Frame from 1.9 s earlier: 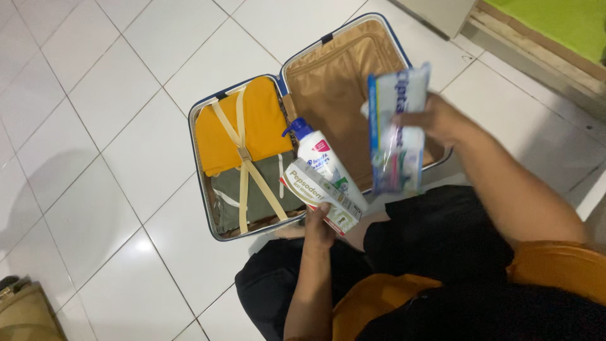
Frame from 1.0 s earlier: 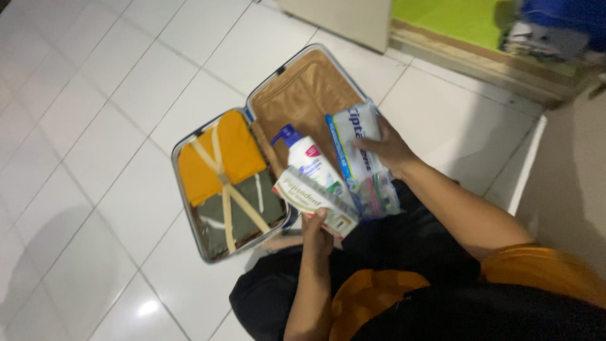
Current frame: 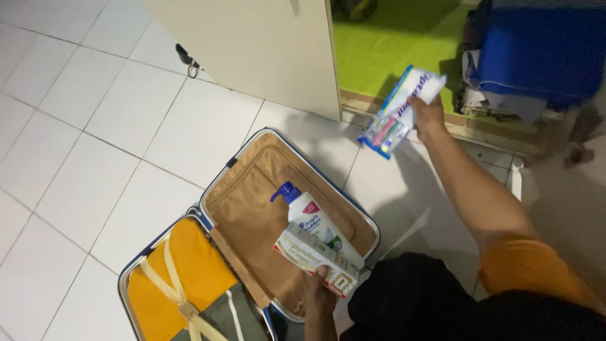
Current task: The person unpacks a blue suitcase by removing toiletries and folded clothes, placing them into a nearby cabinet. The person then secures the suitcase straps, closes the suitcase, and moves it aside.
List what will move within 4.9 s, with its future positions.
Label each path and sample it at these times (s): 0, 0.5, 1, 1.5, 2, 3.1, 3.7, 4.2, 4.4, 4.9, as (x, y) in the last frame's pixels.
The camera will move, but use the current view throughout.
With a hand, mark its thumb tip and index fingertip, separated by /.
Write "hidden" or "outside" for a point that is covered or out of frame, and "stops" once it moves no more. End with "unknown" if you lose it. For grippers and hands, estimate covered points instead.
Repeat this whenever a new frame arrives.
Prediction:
Ciptadent toothbrush pack: (401, 111) (384, 46) (372, 39) (381, 37) (355, 49) (347, 42) stops
small white soap box: hidden hidden hidden (374, 43) (401, 45) (398, 48) (381, 60) (386, 73) (376, 73) (359, 74)
Pepsodent toothpaste box: (316, 260) (317, 251) (315, 254) (315, 249) (318, 254) (320, 255) (325, 248) (327, 254) (328, 253) (331, 234)
white shampoo pump bottle: (316, 227) (318, 227) (318, 231) (319, 230) (320, 232) (324, 230) (327, 226) (330, 228) (331, 227) (338, 211)
left hand: (322, 271)/(319, 251) (324, 275)/(320, 255) (323, 280)/(320, 259) (324, 273)/(324, 256) (324, 278)/(325, 263) (327, 278)/(328, 262) (333, 274)/(332, 254) (333, 276)/(333, 257) (335, 273)/(335, 257) (340, 253)/(342, 236)
right hand: (411, 99)/(421, 90) (395, 46)/(399, 43) (389, 38)/(404, 41) (404, 40)/(412, 31) (377, 53)/(384, 43) (399, 70)/(402, 53) (390, 80)/(401, 60) (388, 97)/(390, 76) (384, 92)/(382, 73) (370, 92)/(368, 74)

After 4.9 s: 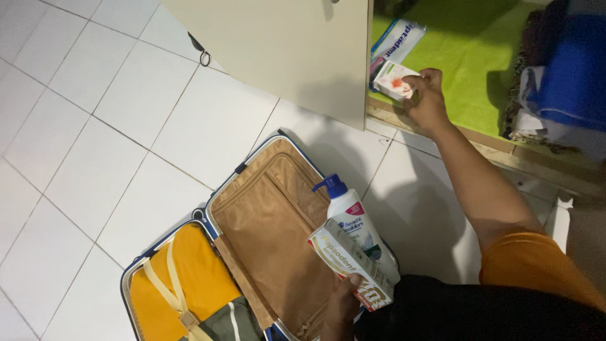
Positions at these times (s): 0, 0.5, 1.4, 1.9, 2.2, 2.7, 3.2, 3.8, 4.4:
small white soap box: (396, 81) (401, 96) (403, 87) stops
Pepsodent toothpaste box: (351, 265) (352, 257) (390, 218) (415, 78) (389, 44) (382, 52) (391, 51) stops
white shampoo pump bottle: (356, 229) (360, 220) (369, 186) (356, 202) (356, 210) (367, 208) (394, 190) (469, 40) (423, 31)
left hand: (354, 277)/(357, 256) (358, 268)/(359, 246) (394, 234)/(360, 192) (366, 225)/(336, 208) (367, 234)/(344, 211) (377, 232)/(357, 206) (404, 221)/(384, 188) (414, 225)/(407, 205) (409, 233)/(406, 218)
right hand: (405, 102)/(406, 83) (406, 113)/(412, 93) (378, 215)/(392, 189) (421, 78)/(432, 63) (387, 35)/(407, 27) (396, 56)/(407, 39) (399, 204)/(394, 172) (450, 59)/(487, 26) (415, 47)/(436, 26)

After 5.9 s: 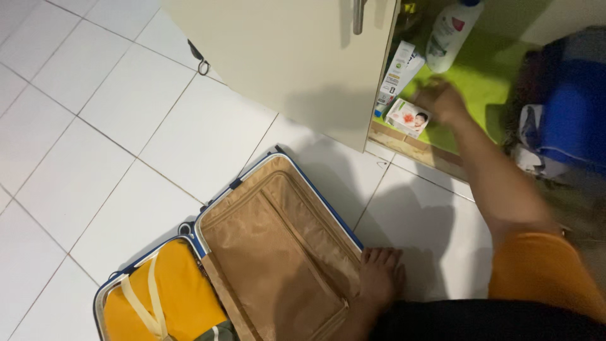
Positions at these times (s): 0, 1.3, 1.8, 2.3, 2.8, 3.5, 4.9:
beige suitcase straps: (161, 330) (161, 330) (161, 330) (161, 330) (185, 322) (169, 339) outside
left hand: (402, 265)/(399, 250) (329, 312)/(323, 303) outside outside outside outside outside
right hand: (414, 94)/(419, 79) (360, 214)/(361, 201) (317, 318)/(314, 302) (202, 330)/(204, 324) (178, 309)/(178, 307) (174, 305)/(174, 309) outside

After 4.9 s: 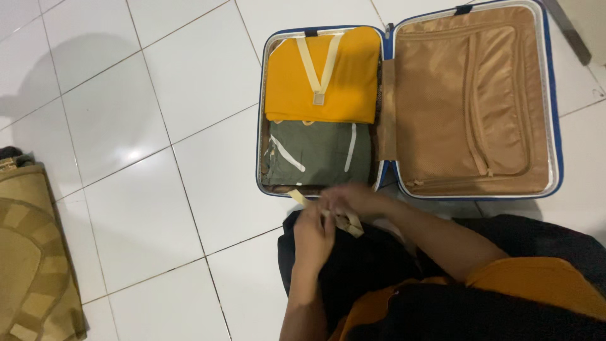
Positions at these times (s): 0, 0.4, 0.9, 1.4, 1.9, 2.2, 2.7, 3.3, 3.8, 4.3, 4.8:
folded yellow and patterned clothes: (322, 77) (322, 77) (322, 77) (322, 77) (322, 77) (322, 77) (320, 77) (303, 76) (316, 76) (322, 76) (307, 70)
left hand: (333, 214)/(330, 202) (355, 219)/(347, 195) stops
right hand: (329, 197)/(326, 202) (349, 146)/(372, 133) (341, 143)/(354, 151) (341, 138)/(351, 141) (354, 131)/(376, 110) (356, 101)/(379, 82) (350, 84)/(367, 91) (312, 90)/(339, 71) (341, 75)/(368, 73) (354, 64)/(360, 76) (330, 46)/(344, 49)

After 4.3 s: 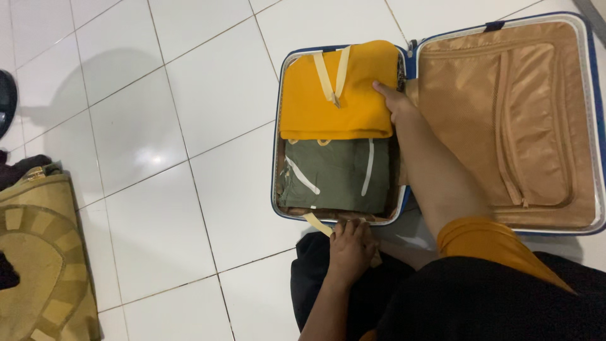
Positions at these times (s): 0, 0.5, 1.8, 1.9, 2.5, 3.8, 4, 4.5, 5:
folded yellow and patterned clothes: (339, 93) (323, 87) (329, 94) (322, 93) (313, 75) (332, 72) (338, 81) (333, 86) (328, 85)
right hand: (373, 82)/(378, 92) (348, 65)/(362, 67) (362, 82)/(367, 88) (355, 83)/(361, 87) (330, 46)/(336, 48) (360, 43)/(373, 39) (377, 64)/(397, 59) (362, 73)/(391, 53) (358, 75)/(376, 55)

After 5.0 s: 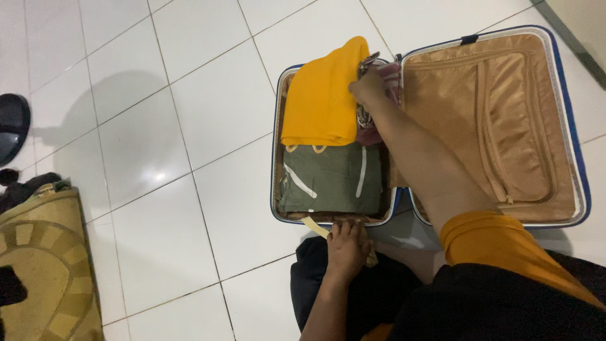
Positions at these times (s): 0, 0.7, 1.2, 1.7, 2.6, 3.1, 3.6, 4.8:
folded yellow and patterned clothes: (324, 97) (329, 100) (332, 107) (341, 113) (431, 132) outside hidden outside
beige suitcase straps: (332, 238) (338, 238) (369, 250) (369, 250) (369, 250) (369, 250) hidden hidden
left hand: (370, 243)/(361, 220) (385, 243)/(378, 218) (332, 129)/(357, 124) (336, 132)/(342, 124) (355, 198)/(373, 191) (470, 193)/(478, 185) (504, 182)/(501, 172) (514, 205)/(506, 191)
right hand: (351, 87)/(369, 69) (353, 88)/(356, 89) (359, 95)/(358, 97) (398, 125)/(371, 145) (458, 124)/(436, 111) outside outside outside

